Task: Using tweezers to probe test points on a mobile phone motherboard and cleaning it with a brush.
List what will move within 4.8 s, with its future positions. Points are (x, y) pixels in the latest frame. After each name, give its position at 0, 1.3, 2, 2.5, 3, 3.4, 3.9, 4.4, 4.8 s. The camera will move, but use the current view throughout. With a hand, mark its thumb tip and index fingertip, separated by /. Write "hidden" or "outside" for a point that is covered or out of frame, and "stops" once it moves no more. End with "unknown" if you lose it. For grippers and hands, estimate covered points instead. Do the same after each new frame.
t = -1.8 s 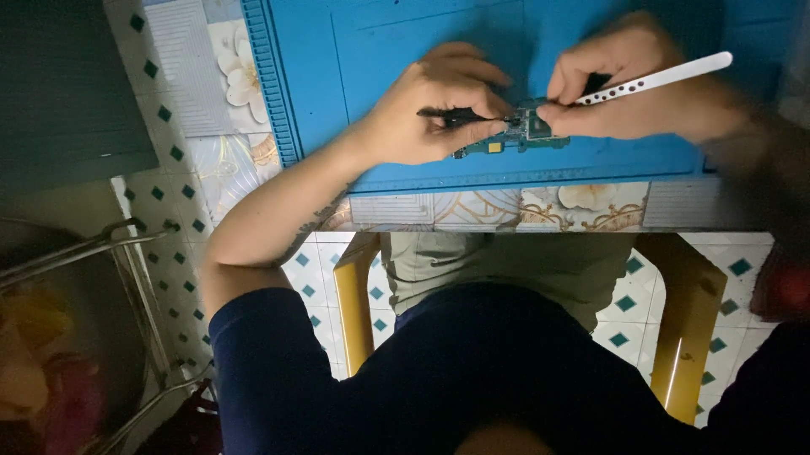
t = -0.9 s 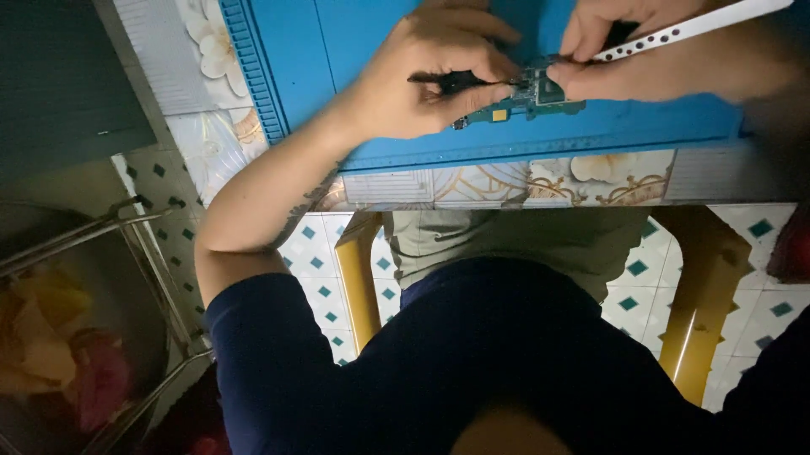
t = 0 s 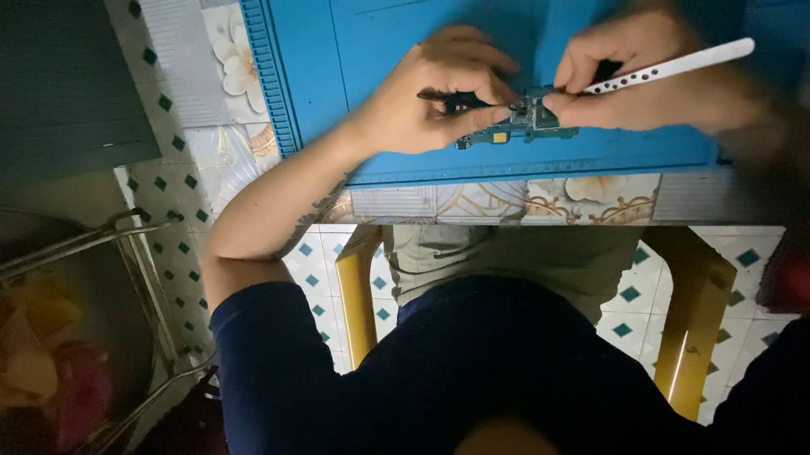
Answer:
silver perforated tweezers: (649, 75) (496, 63) stops
black tweezers: (463, 100) hidden hidden hidden hidden hidden hidden outside hidden
mint green toothbrush: hidden hidden (603, 51) (591, 62) (586, 63) (570, 73) (566, 87) (567, 68) (553, 106)

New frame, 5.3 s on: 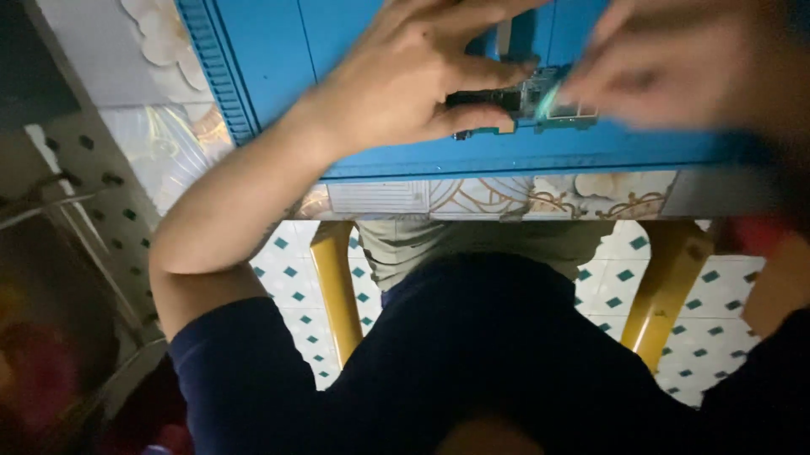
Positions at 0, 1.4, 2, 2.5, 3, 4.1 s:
mint green toothbrush: (563, 83) hidden (546, 35) (534, 96) (545, 72) (565, 61)
left hand: (513, 119)/(529, 77) (709, 360)/(747, 380) unknown
right hand: (571, 114)/(576, 96) outside (554, 73)/(554, 56) (539, 112)/(553, 104) (545, 78)/(546, 67) (542, 90)/(562, 77)

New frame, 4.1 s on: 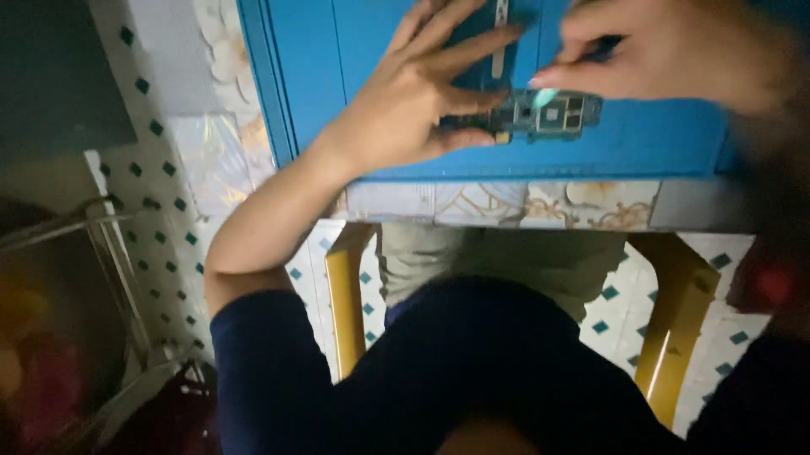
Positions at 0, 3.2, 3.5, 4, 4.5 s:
mint green toothbrush: (554, 87) (587, 105) (586, 51) (531, 76) (546, 95)
left hand: (503, 137)/(510, 101) (466, 145)/(476, 104) (466, 142)/(478, 103) (469, 150)/(494, 66) (475, 151)/(497, 45)
right hand: (536, 110)/(552, 100) (608, 70)/(620, 71) (597, 47)/(605, 52) (555, 50)/(578, 67) (577, 55)/(576, 62)

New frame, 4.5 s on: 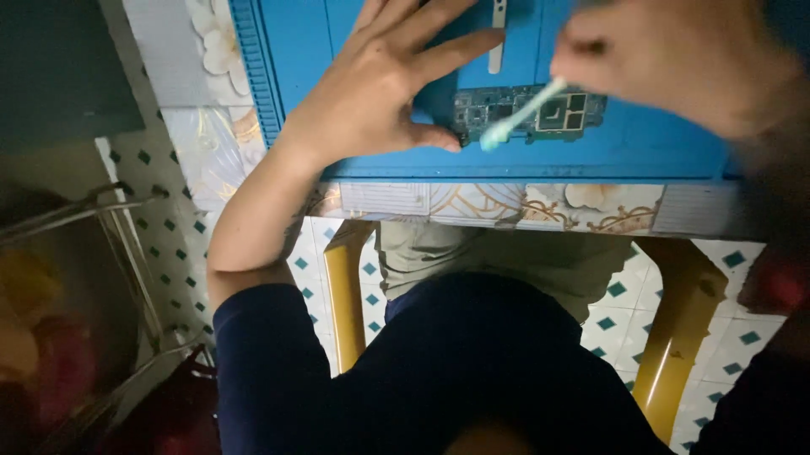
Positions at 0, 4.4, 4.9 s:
mint green toothbrush: (552, 90) outside outside
left hand: (474, 149)/(498, 37) (486, 158)/(512, 49) (446, 22)/(428, 28)

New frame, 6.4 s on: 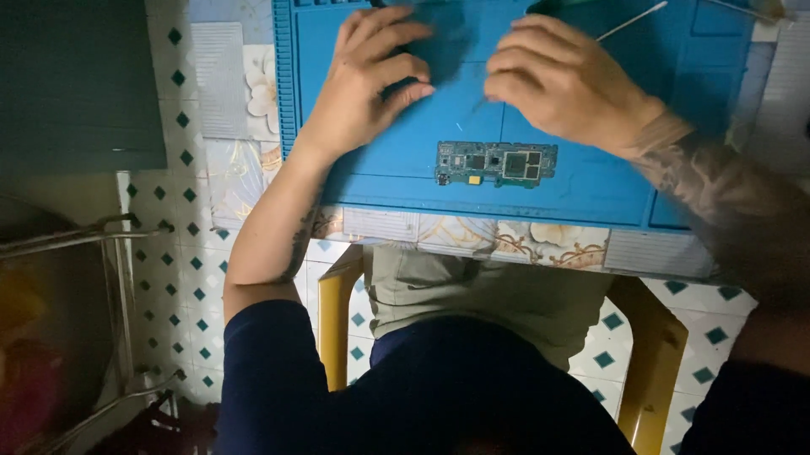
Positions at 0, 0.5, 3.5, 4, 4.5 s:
silver perforated tweezers: (481, 101) (473, 340) hidden hidden (666, 154)
black tweezers: (378, 4) hidden hidden hidden (463, 112)
left hand: (438, 94)/(423, 81) (390, 64)/(388, 66) unknown
right hand: (485, 84)/(491, 85) (451, 271)/(410, 270) unknown

